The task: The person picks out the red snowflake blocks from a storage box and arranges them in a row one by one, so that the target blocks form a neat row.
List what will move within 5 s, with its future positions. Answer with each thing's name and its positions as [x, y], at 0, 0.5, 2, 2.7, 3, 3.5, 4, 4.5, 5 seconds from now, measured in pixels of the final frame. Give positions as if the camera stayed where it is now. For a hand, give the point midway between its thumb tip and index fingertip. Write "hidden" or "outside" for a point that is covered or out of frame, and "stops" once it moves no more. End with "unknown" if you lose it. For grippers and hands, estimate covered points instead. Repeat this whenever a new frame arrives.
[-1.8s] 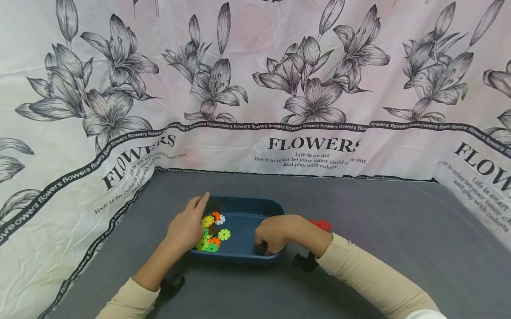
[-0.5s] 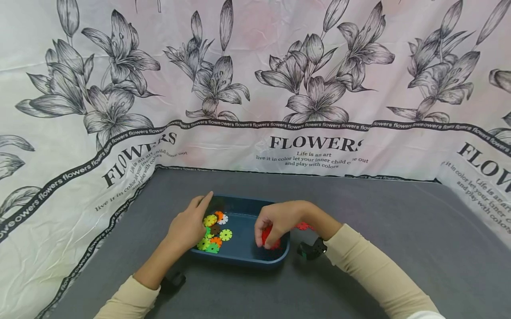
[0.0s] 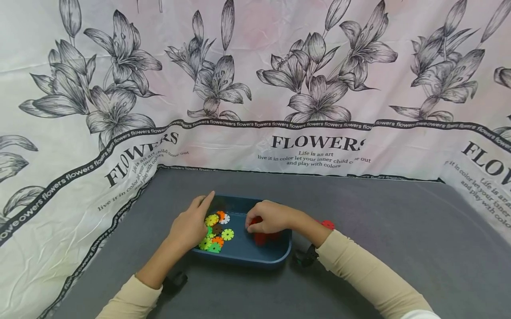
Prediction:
red snowflake block: [255, 221] [251, 221] [288, 213] [331, 218] [342, 222] [340, 225] stops
right hand: [253, 229] [253, 219] [295, 210] [336, 216] [345, 219] [343, 226] [342, 227] [341, 226] [302, 212]

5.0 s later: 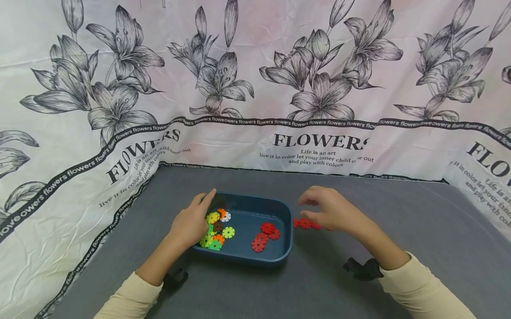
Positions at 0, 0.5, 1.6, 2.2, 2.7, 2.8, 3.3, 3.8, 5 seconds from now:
red snowflake block: [268, 228] hidden [259, 233] [260, 228] [267, 222] [271, 220] [288, 216] [312, 216] [356, 226]
right hand: [304, 211] [257, 236] [261, 237] [258, 229] [266, 225] [269, 224] [287, 218] [310, 219] [355, 228]

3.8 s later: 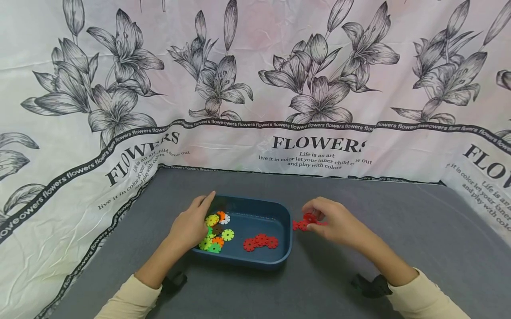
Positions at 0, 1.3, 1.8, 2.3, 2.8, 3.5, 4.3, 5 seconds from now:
red snowflake block: [311, 218] [355, 228] stops
right hand: [309, 220] [354, 230] [353, 230] [352, 230] [349, 229] [299, 227] [253, 238] [257, 237]

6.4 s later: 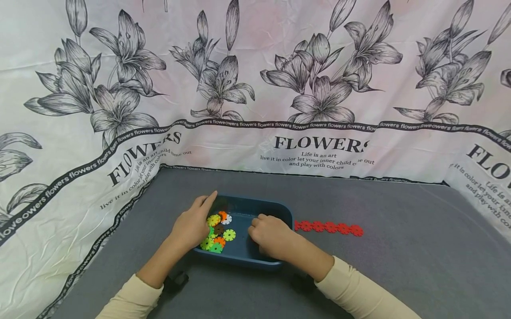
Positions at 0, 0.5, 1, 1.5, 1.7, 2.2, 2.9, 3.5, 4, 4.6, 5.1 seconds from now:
red snowflake block: [251, 237] [252, 231] [264, 221] [273, 218] [281, 215] [314, 213] [354, 224] [373, 234] [373, 232] [369, 231] [369, 230]
right hand: [259, 237] [257, 231] [268, 222] [278, 218] [286, 214] [317, 214] [357, 223] [376, 232] [371, 235] stops

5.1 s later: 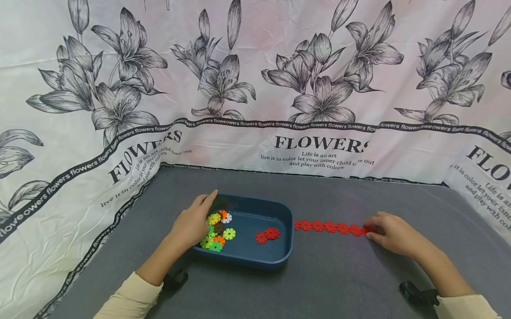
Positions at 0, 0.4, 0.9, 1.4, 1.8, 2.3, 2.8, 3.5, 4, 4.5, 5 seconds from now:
red snowflake block: [271, 233] [271, 233] [271, 233] [271, 233] [271, 233] [271, 233] [267, 234] [261, 235] [260, 234] [260, 227] [266, 223]
right hand: [368, 233] [367, 233] [368, 233] [367, 233] [355, 219] [276, 222] [261, 231] [266, 236] [265, 235] [260, 228] [267, 226]

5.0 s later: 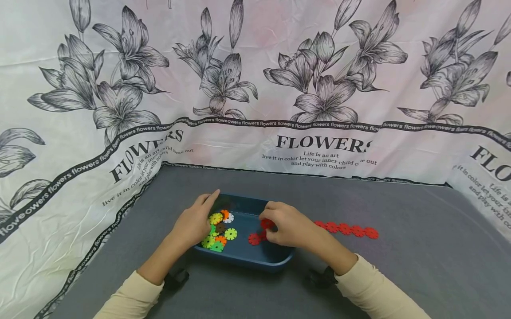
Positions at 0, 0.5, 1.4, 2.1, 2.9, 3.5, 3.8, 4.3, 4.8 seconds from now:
red snowflake block: [267, 223] [284, 215] [333, 219] [383, 226] [386, 233] stops
right hand: [269, 226] [285, 218] [333, 222] [381, 227] [383, 235] [380, 234] [380, 233] [340, 223] [263, 238]

